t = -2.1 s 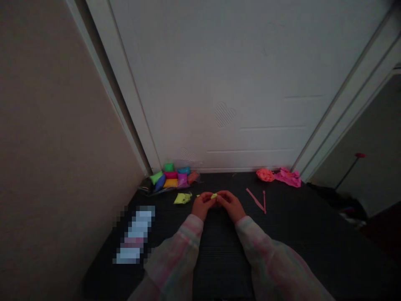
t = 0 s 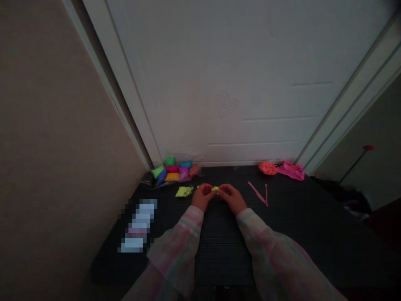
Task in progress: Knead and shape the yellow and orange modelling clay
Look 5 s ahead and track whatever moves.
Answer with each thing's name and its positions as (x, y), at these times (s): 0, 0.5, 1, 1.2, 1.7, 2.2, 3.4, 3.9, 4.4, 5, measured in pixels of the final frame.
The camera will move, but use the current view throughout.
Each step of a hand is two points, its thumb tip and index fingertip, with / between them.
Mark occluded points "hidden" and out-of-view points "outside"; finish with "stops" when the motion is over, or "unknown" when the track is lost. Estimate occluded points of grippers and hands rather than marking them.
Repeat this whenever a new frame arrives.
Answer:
right hand: (218, 191)/(219, 189) (218, 191)/(219, 191) (219, 191)/(219, 191) (219, 190)/(219, 191) (219, 191)/(220, 190) (218, 192)/(221, 190) (220, 188)/(220, 190) (220, 190)/(221, 188) (219, 190)/(220, 189) (226, 184)/(226, 183)

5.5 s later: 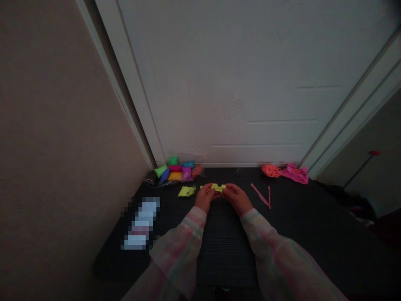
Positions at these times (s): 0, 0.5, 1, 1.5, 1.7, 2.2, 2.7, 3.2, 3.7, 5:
left hand: (216, 188)/(215, 185) (220, 191)/(220, 190) (217, 188)/(216, 188) (211, 186)/(210, 185) (213, 187)/(213, 185) (222, 195)/(222, 194) (222, 194)/(219, 188) (221, 193)/(220, 190) (220, 192)/(219, 191) (221, 194)/(220, 193)
right hand: (224, 190)/(224, 187) (223, 190)/(223, 188) (225, 188)/(225, 184) (233, 183)/(232, 183) (227, 187)/(227, 186) (220, 194)/(219, 189) (222, 191)/(223, 189) (221, 192)/(222, 196) (220, 192)/(221, 194) (220, 193)/(220, 191)

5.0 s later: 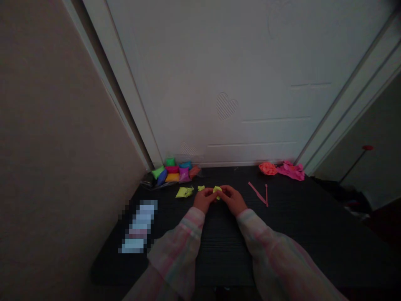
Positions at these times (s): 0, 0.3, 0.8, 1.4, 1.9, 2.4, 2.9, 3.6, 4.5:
left hand: (219, 194)/(218, 192) (220, 194)/(218, 193) (218, 191)/(216, 190) (212, 188)/(210, 185) (214, 188)/(213, 185) (215, 190)/(215, 190) (214, 189)/(214, 189) (221, 194)/(220, 192) (220, 195)/(220, 192)
right hand: (217, 193)/(218, 191) (218, 192)/(217, 190) (220, 189)/(218, 189) (220, 189)/(218, 189) (221, 189)/(220, 187) (219, 191)/(220, 188) (217, 193)/(218, 191) (221, 189)/(221, 194) (224, 186)/(220, 189)

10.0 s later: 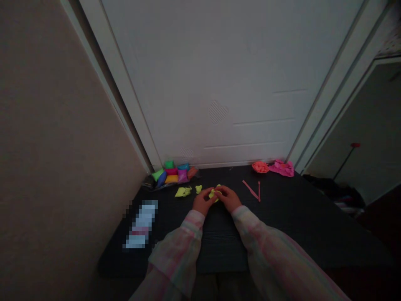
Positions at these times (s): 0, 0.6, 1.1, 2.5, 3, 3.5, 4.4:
left hand: (216, 198)/(214, 190) (214, 196)/(213, 193) (211, 195)/(211, 192) (208, 190)/(211, 189) (212, 192)/(208, 186) stops

